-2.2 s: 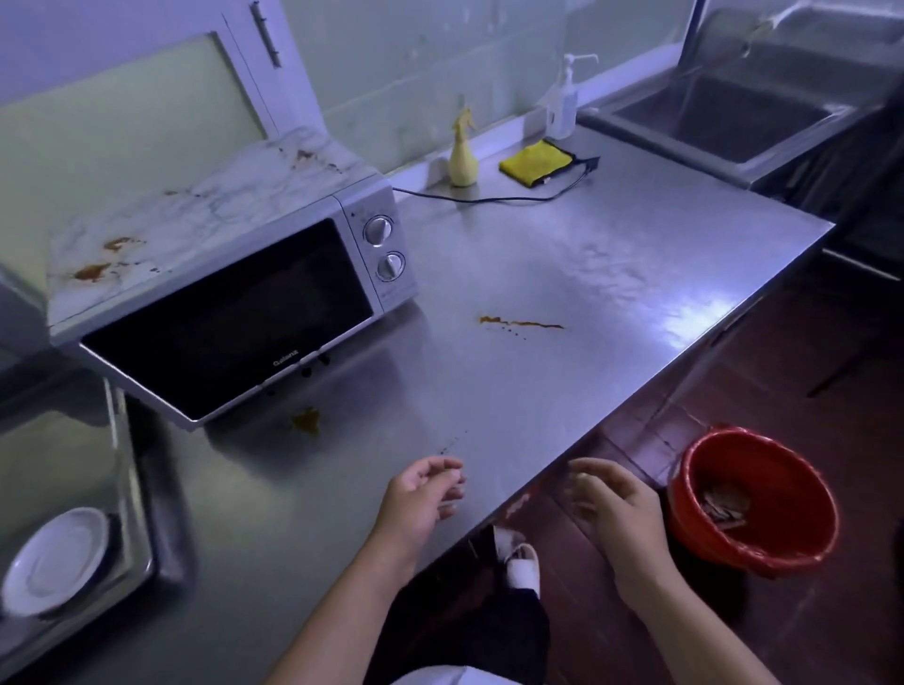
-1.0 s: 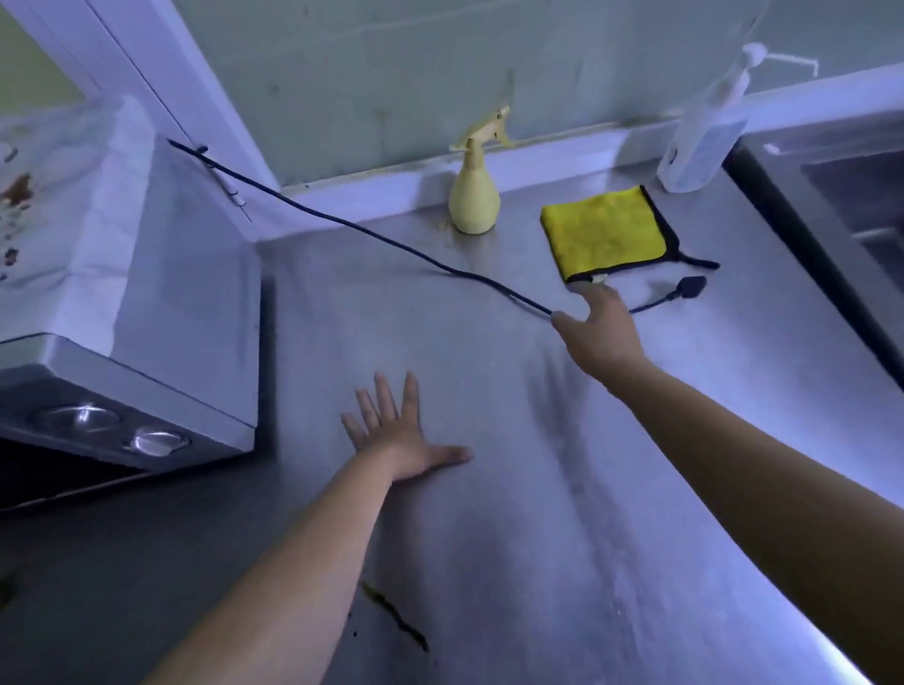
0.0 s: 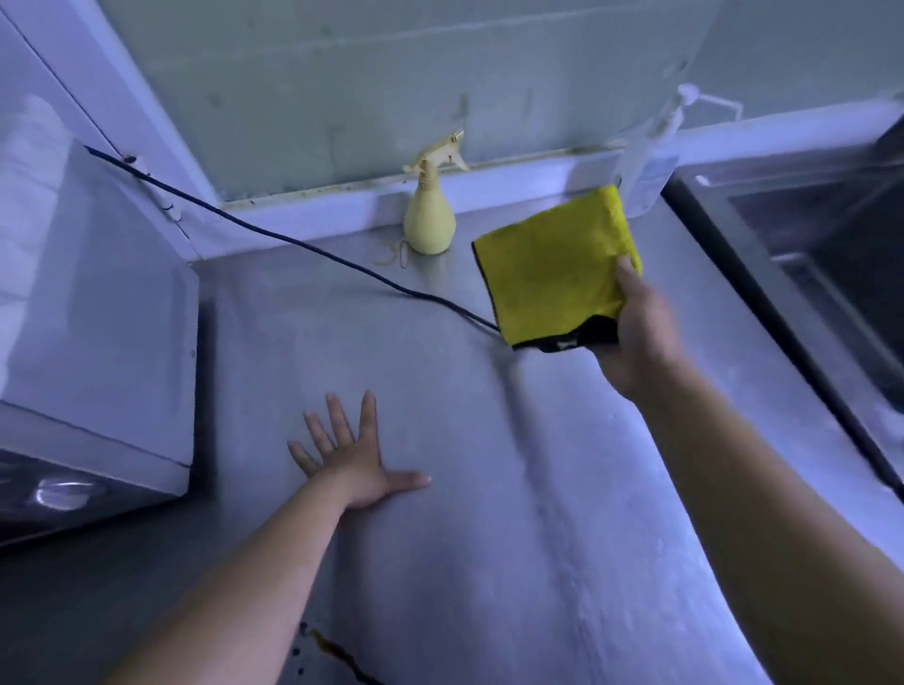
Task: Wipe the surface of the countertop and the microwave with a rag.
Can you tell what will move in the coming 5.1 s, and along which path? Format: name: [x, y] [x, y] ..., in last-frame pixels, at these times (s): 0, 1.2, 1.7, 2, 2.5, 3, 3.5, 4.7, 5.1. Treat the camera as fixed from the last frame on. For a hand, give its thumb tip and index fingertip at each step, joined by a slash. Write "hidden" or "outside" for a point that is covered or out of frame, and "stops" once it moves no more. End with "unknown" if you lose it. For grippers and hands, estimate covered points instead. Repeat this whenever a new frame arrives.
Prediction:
yellow rag with black trim: [555, 271] outside outside outside outside outside hidden [266, 583] outside
left hand: [436, 477]/[364, 387] outside outside unknown
right hand: [613, 261]/[586, 267] outside unknown

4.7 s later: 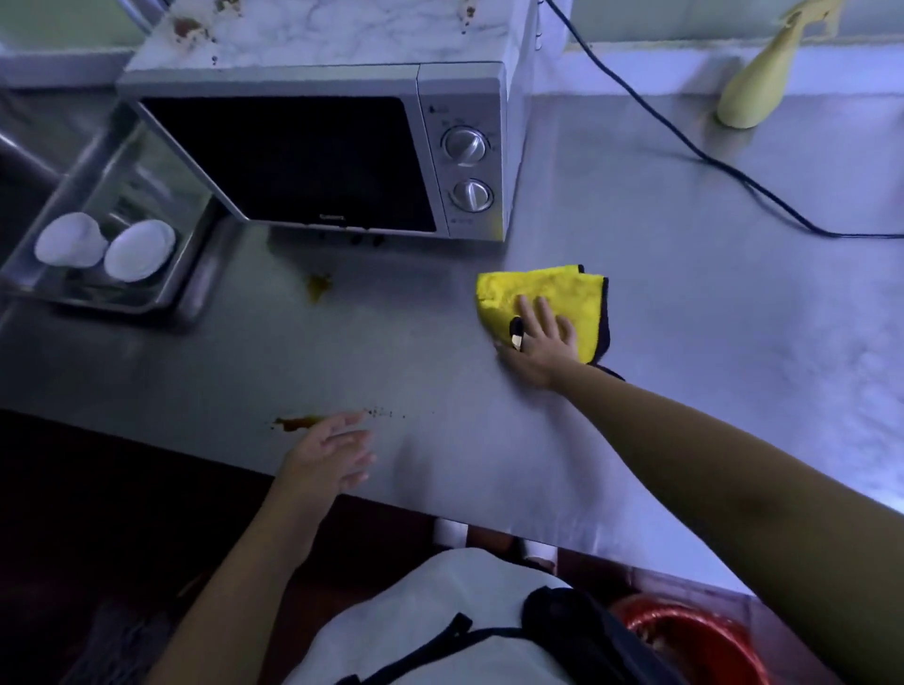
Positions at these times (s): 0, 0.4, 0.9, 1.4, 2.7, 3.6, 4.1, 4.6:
yellow rag with black trim: [545, 314] [604, 431] [572, 352] [561, 342] [441, 427] [270, 409] [360, 439] [410, 395]
left hand: [364, 438]/[365, 422] [394, 429]/[395, 410] [386, 423]/[388, 404] [341, 450]/[340, 433] [208, 385]/[194, 359] stops
right hand: [496, 345]/[513, 340] [560, 508]/[556, 437] [512, 367]/[541, 322] [506, 356]/[529, 316] [393, 405]/[437, 376] [208, 410]/[228, 375] [315, 446]/[352, 397] [372, 393]/[406, 360]

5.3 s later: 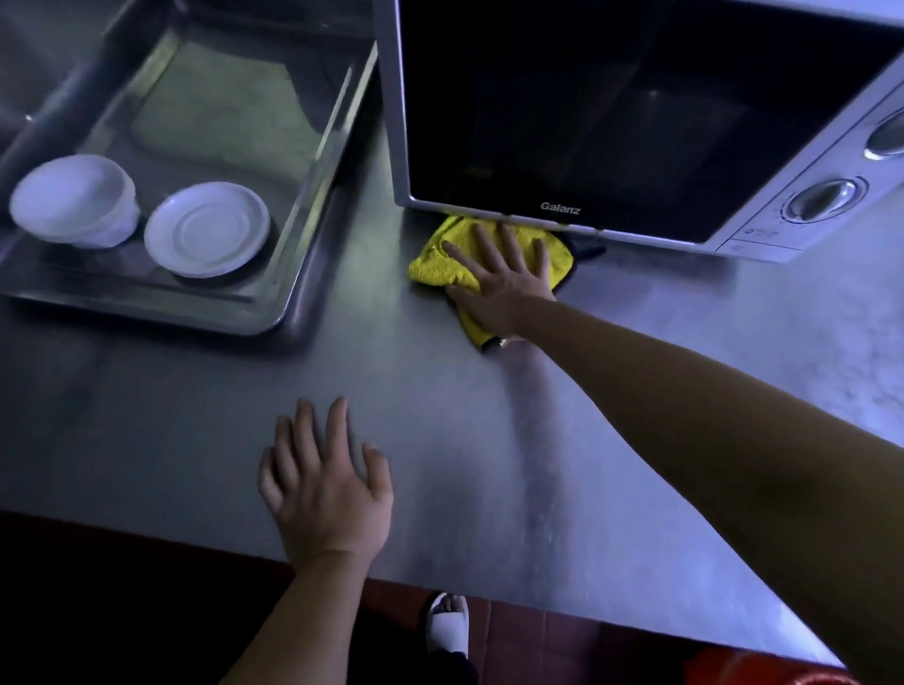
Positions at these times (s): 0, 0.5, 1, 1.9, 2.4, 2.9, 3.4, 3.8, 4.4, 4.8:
yellow rag with black trim: [490, 268] [537, 422] [416, 249] [624, 539] [658, 363] [665, 291] [569, 233] [410, 230] [689, 326] [622, 301]
right hand: [447, 284]/[448, 241] [479, 460]/[494, 397] [366, 271]/[377, 227] [557, 591]/[570, 519] [599, 358]/[626, 321] [679, 277]/[641, 271] [582, 209]/[583, 216] [411, 209]/[400, 215] [711, 310]/[667, 309] [542, 324]/[589, 281]

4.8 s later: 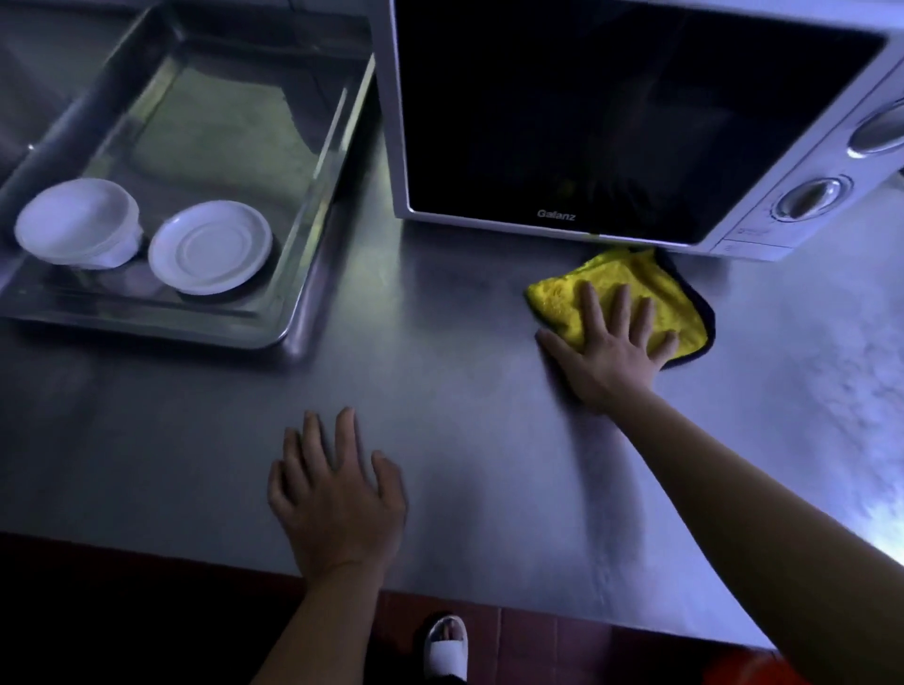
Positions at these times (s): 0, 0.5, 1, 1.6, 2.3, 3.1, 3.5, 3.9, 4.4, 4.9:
yellow rag with black trim: [621, 304] [395, 268] [380, 318] [383, 496] [234, 433] [536, 538] [780, 600] outside outside [827, 401]
left hand: [374, 462]/[340, 420] [377, 462]/[345, 416] [373, 462]/[351, 428] [211, 565]/[222, 546] outside [261, 604]/[269, 604] [438, 596]/[463, 600] outside/[805, 611] outside [890, 360]/[860, 353]
right hand: [544, 329]/[587, 285] [325, 316]/[347, 264] [323, 387]/[334, 324] [317, 611]/[313, 501] [136, 509]/[160, 437] [479, 635]/[481, 547] [708, 658]/[743, 579] outside outside outside/[882, 379]

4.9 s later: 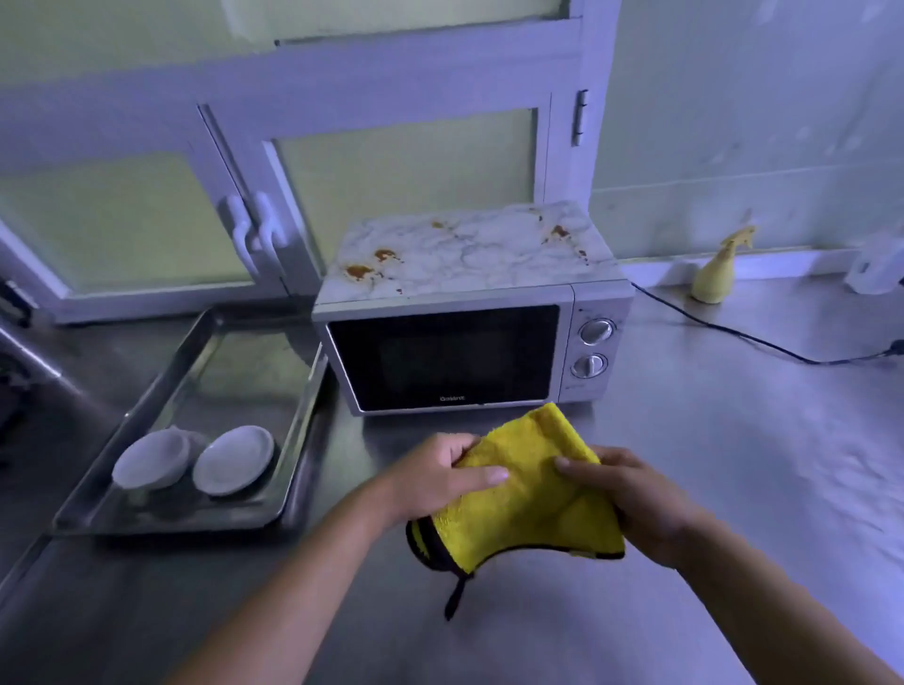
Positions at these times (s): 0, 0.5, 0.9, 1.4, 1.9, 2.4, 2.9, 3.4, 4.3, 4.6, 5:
yellow rag with black trim: [520, 494] [508, 200] [470, 272] [480, 293] stops
silver microwave with marble-patterned top: [473, 311] [473, 311] [473, 311] [468, 314] [466, 312] [476, 335] [482, 344] [469, 363] [498, 385] [494, 394] [491, 408]
left hand: [508, 473]/[508, 471] [349, 306]/[325, 290] [333, 291]/[326, 282] [333, 292]/[324, 286] [337, 297]/[337, 301] [339, 344]/[318, 340] [323, 334]/[313, 326] [319, 331]/[314, 325] [335, 401]/[315, 381] [316, 387]/[308, 366] [311, 414]/[296, 391]
right hand: [553, 470]/[543, 479] [490, 189]/[490, 207] [430, 324]/[443, 281] [597, 276]/[620, 283] [602, 278]/[598, 282] [614, 276]/[607, 280] [622, 316]/[619, 325] [634, 367]/[660, 345] [685, 354]/[697, 331] [686, 393]/[704, 371] [692, 392]/[706, 370]

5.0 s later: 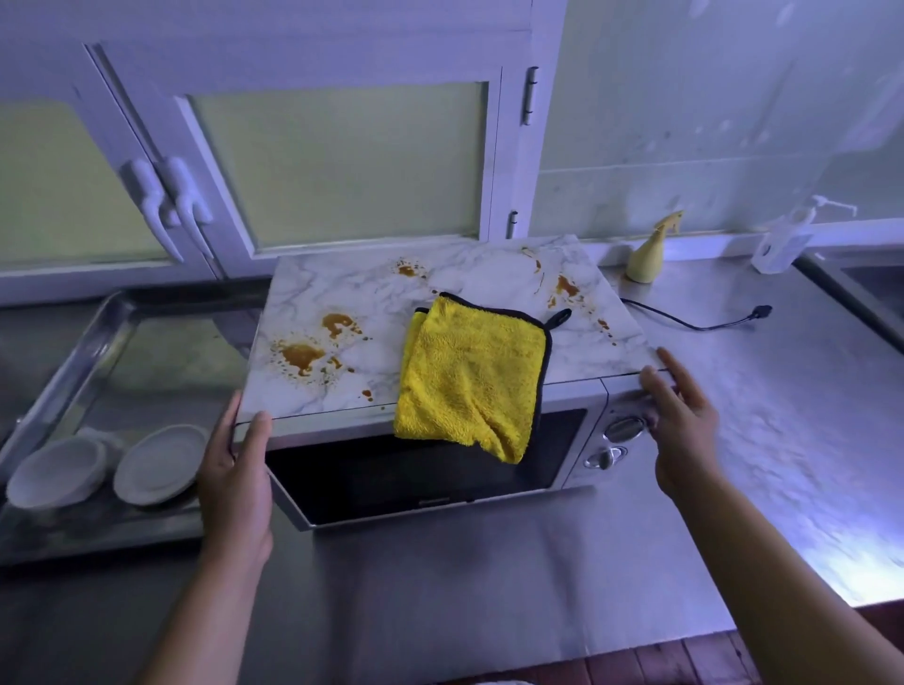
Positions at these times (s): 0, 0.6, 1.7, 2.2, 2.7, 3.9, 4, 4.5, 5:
yellow rag with black trim: [473, 376] [474, 372] [654, 487] [662, 396] [668, 318] [541, 257] [537, 261] [620, 359] [555, 267]
left hand: [264, 412]/[243, 388] [443, 428]/[485, 375] [662, 390]/[645, 395] [564, 303]/[561, 309] [479, 338]/[451, 311] [474, 342]/[451, 317] stops
right hand: [644, 371]/[655, 349] [660, 456]/[668, 418] unknown

